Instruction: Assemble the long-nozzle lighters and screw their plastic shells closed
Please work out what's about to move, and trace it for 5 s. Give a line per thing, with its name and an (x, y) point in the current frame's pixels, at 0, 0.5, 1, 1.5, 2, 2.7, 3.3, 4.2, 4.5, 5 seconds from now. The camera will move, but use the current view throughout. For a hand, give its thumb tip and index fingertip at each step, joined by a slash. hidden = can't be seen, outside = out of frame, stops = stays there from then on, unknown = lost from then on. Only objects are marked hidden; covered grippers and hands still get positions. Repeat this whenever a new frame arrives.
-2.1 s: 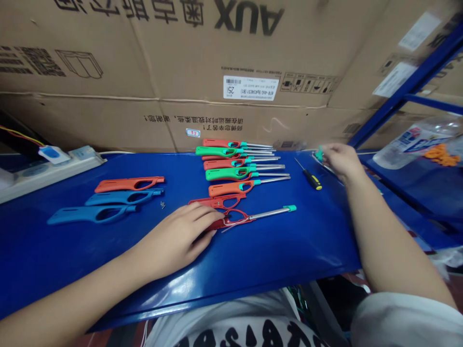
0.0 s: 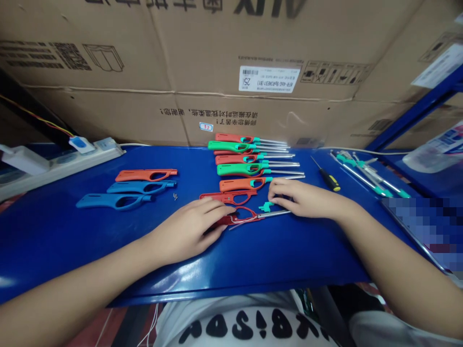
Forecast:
teal plastic trigger: (265, 206) (267, 204) (268, 203) (261, 201) (244, 214) (243, 214) (242, 215) (237, 215) (238, 216) (240, 218)
right hand: (272, 201)/(274, 206) (271, 196)/(272, 194) (266, 196)/(272, 198) (269, 203)/(269, 204) (255, 214)/(252, 218) (251, 218)/(250, 221) (252, 216)/(250, 221) (251, 218)/(249, 221) (250, 218)/(248, 221) (250, 222)/(246, 220)

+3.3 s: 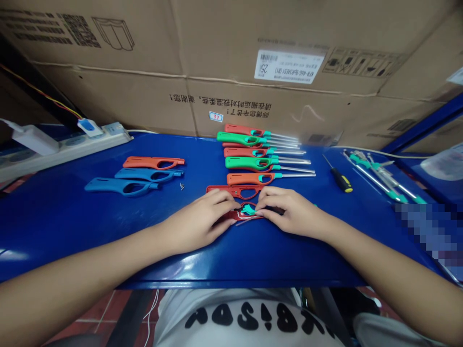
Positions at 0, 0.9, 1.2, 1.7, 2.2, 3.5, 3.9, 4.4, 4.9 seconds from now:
clear gas tank: hidden hidden hidden hidden hidden hidden hidden (371, 138) (235, 200)
left hand: (235, 219)/(245, 212) (233, 218)/(240, 210) (234, 219)/(240, 209) (232, 223)/(246, 209) (225, 220)/(247, 210) (229, 219)/(247, 208) (229, 219)/(247, 209) (233, 219)/(247, 207) (238, 208)/(242, 216)
right hand: (259, 211)/(257, 216) (258, 213)/(255, 216) (257, 213)/(254, 216) (256, 217)/(252, 215) (259, 217)/(254, 217) (375, 153)/(383, 148) (373, 155)/(375, 155) (364, 137)/(365, 137) (241, 211)/(238, 206)

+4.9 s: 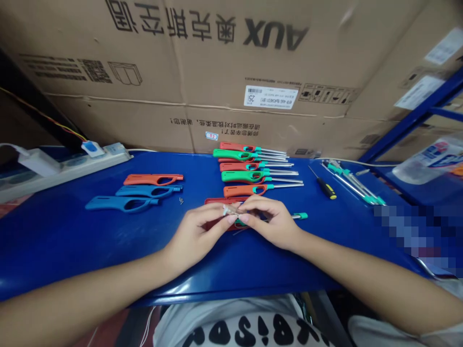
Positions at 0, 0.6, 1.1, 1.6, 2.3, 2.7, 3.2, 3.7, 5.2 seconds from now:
clear gas tank: (233, 210) (231, 208) (232, 213) (232, 217) (228, 219) (228, 219) (229, 221) (227, 221) (230, 218)
left hand: (236, 218)/(240, 224) (235, 216)/(231, 214) (237, 218)/(233, 216) (238, 220)/(235, 218) (238, 222)/(234, 219) (238, 222)/(234, 219) (238, 226)/(234, 223) (237, 225)/(234, 221) (239, 222)/(236, 219)
right hand: (239, 219)/(236, 215) (243, 229)/(240, 230) (244, 224)/(243, 224) (244, 216)/(245, 220) (246, 214)/(245, 218) (245, 215)/(247, 220) (246, 218)/(249, 224) (246, 217)/(251, 221) (244, 213)/(250, 216)

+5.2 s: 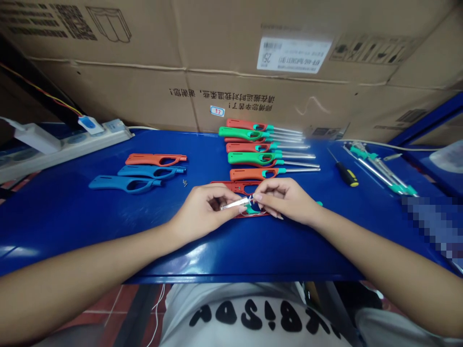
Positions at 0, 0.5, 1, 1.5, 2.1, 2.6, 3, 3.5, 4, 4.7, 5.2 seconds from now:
red lighter body with metal nozzle: (251, 215) (251, 215) (251, 215) (251, 215) (251, 215) (251, 215) (250, 210) (250, 210) (245, 211) stops
clear gas tank: (236, 203) (237, 203) (235, 202) (236, 203) (234, 202) (236, 200) (229, 201) (226, 206) stops
left hand: (245, 208)/(242, 205) (245, 208)/(242, 206) (245, 206)/(241, 204) (247, 207)/(243, 206) (247, 207)/(240, 205) (246, 204)/(242, 202) (239, 206)/(237, 200) (234, 214)/(236, 208) stops
right hand: (252, 199)/(258, 203) (248, 205)/(254, 205) (250, 198)/(254, 201) (249, 199)/(252, 202) (249, 200)/(254, 200) (250, 198)/(254, 199) (255, 187)/(257, 194) (256, 188)/(256, 194) (254, 215)/(237, 210) (255, 222)/(238, 212) (257, 221)/(240, 207)

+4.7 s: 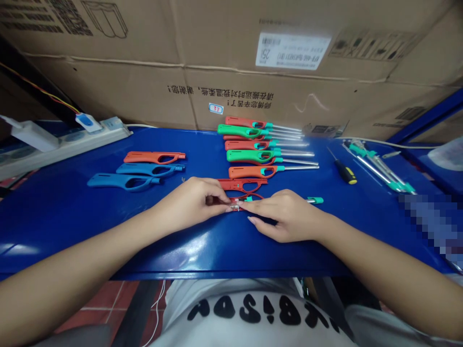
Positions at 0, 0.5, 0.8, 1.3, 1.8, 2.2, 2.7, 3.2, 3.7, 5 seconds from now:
left hand: (233, 209)/(232, 207) (232, 210)/(234, 208) (233, 210)/(234, 207) (232, 208)/(235, 208) (231, 209)/(234, 203) (237, 217)/(252, 211) (237, 218)/(252, 212) (237, 218)/(253, 211) stops
right hand: (253, 219)/(237, 210) (255, 218)/(238, 204) (256, 211)/(239, 199) (257, 216)/(238, 210) (264, 209)/(256, 204) (264, 209)/(261, 211) (264, 208)/(260, 210) (264, 208)/(260, 210) (261, 207)/(259, 210) (265, 209)/(260, 212)

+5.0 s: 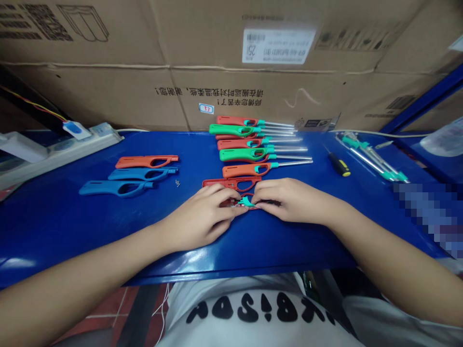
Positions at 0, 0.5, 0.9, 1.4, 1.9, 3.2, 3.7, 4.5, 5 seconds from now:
red lighter body with metal nozzle: (245, 206) (244, 206) (244, 206) (250, 209) (244, 209) (240, 213) (240, 212) (241, 203) (241, 195)
red plastic shell cover: (231, 183) (231, 183) (231, 183) (235, 185) (235, 194) (236, 205) (236, 204) (236, 199) (235, 191)
left hand: (232, 218)/(252, 211) (232, 219)/(253, 212) (233, 219)/(253, 211) (231, 216)/(247, 212) (228, 204)/(237, 189) (225, 215)/(233, 205) (224, 214)/(232, 205) (229, 207)/(231, 199) (229, 201)/(232, 188)
right hand: (260, 207)/(255, 210) (257, 206)/(254, 210) (256, 205)/(254, 209) (258, 190)/(256, 191) (254, 191)/(249, 184) (250, 215)/(246, 199) (250, 215)/(246, 200) (252, 206)/(253, 202) (255, 194)/(257, 191)

